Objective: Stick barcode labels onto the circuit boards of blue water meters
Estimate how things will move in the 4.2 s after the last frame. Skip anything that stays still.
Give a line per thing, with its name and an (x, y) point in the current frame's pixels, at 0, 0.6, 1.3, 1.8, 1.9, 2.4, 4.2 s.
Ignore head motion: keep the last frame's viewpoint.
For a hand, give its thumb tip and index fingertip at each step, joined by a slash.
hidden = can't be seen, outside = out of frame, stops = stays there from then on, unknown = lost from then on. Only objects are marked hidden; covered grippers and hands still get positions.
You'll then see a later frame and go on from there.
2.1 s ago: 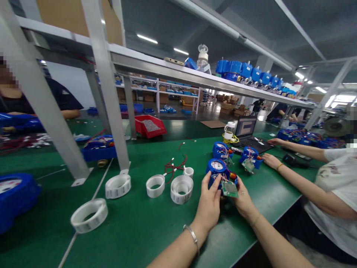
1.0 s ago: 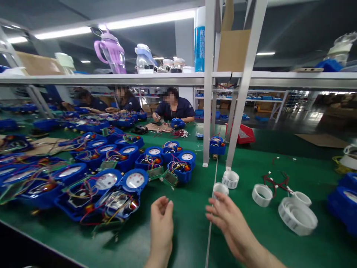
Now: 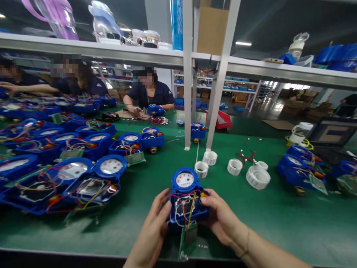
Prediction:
blue water meter: (187, 197) (244, 198) (242, 197) (251, 195) (254, 195) (248, 185) (234, 194)
green circuit board: (189, 240) (259, 241) (276, 233) (285, 216) (287, 216) (288, 219) hidden
left hand: (168, 198)/(169, 190) (233, 199)/(218, 188) (235, 198)/(220, 187) unknown
right hand: (202, 198)/(201, 194) outside/(289, 237) (290, 231)/(277, 222) (299, 202)/(268, 211) (302, 201)/(270, 210) (299, 199)/(270, 213) (277, 200)/(276, 193)

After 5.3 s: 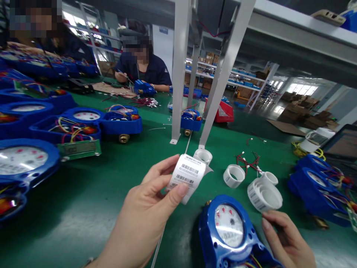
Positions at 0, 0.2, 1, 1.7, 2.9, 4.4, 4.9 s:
wide white barcode label roll: (187, 177) (186, 177) (199, 175) stops
white barcode label roll: (203, 157) (203, 157) (203, 157) (225, 170) (211, 155) stops
thick coiled barcode label roll: (264, 196) (264, 196) (264, 196) (264, 196) (264, 196) outside hidden
left hand: (189, 182)/(193, 179) (186, 186)/(189, 185) (202, 170)/(199, 155) (219, 162)/(219, 171) (208, 156)/(211, 159) unknown
right hand: (263, 228)/(261, 219) (263, 226)/(261, 219) (268, 220)/(265, 216) (271, 221)/(267, 218) (277, 215)/(271, 209) outside unknown

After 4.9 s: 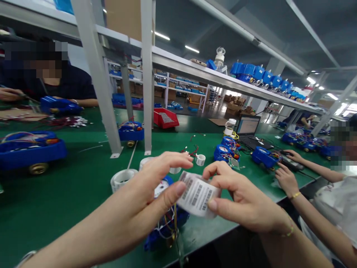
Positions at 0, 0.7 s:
thick coiled barcode label roll: (198, 195) (180, 178)
left hand: (178, 186)/(187, 165) (176, 168)/(176, 166)
right hand: (208, 200)/(211, 205) (180, 190)/(178, 185)

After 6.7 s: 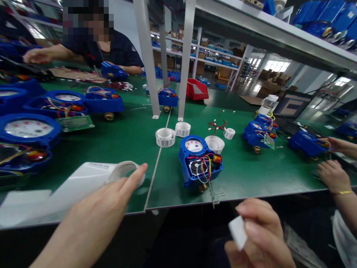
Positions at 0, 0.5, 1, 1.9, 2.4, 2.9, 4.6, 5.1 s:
green circuit board: (213, 194) (213, 194) (217, 189) (234, 172) (238, 166) (240, 166) (214, 147) (214, 150)
small barcode sticker: (238, 232) (240, 170) (237, 162) (260, 193) (236, 187) (238, 186) (214, 178) (210, 177)
right hand: (228, 242)/(244, 235) (218, 215)/(240, 178) (229, 185)/(239, 172) (265, 193)/(266, 201) (242, 185)/(247, 197) (242, 184)/(249, 195) (222, 178)/(221, 181) (219, 177)/(218, 179)

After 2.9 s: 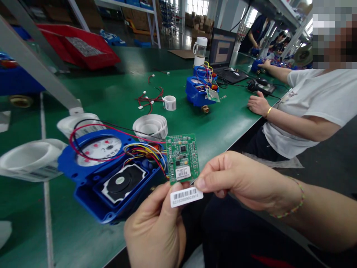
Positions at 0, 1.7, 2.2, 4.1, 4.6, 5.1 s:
green circuit board: (182, 157) (95, 169) (95, 178) (87, 190) (89, 186) (86, 188)
small barcode sticker: (186, 197) (152, 199) (147, 200) (155, 219) (145, 204) (139, 203)
left hand: (183, 186)/(174, 184) (38, 210)/outside (40, 219)/outside (38, 221)/(4, 239) (37, 219)/(15, 239) (33, 221)/outside
right hand: (192, 190)/(206, 196) (165, 189)/(166, 193) (161, 189)/(161, 193) (172, 209)/(170, 215) (160, 192)/(160, 197) (155, 191)/(155, 194)

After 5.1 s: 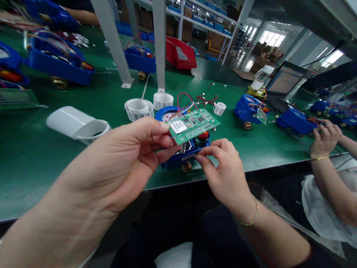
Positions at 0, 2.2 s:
blue water meter: (183, 140) (259, 148)
green circuit board: (193, 124) (270, 178)
left hand: (168, 127)/(161, 133) (259, 155)/(249, 140)
right hand: (200, 156)/(199, 158) (288, 157)/(276, 150)

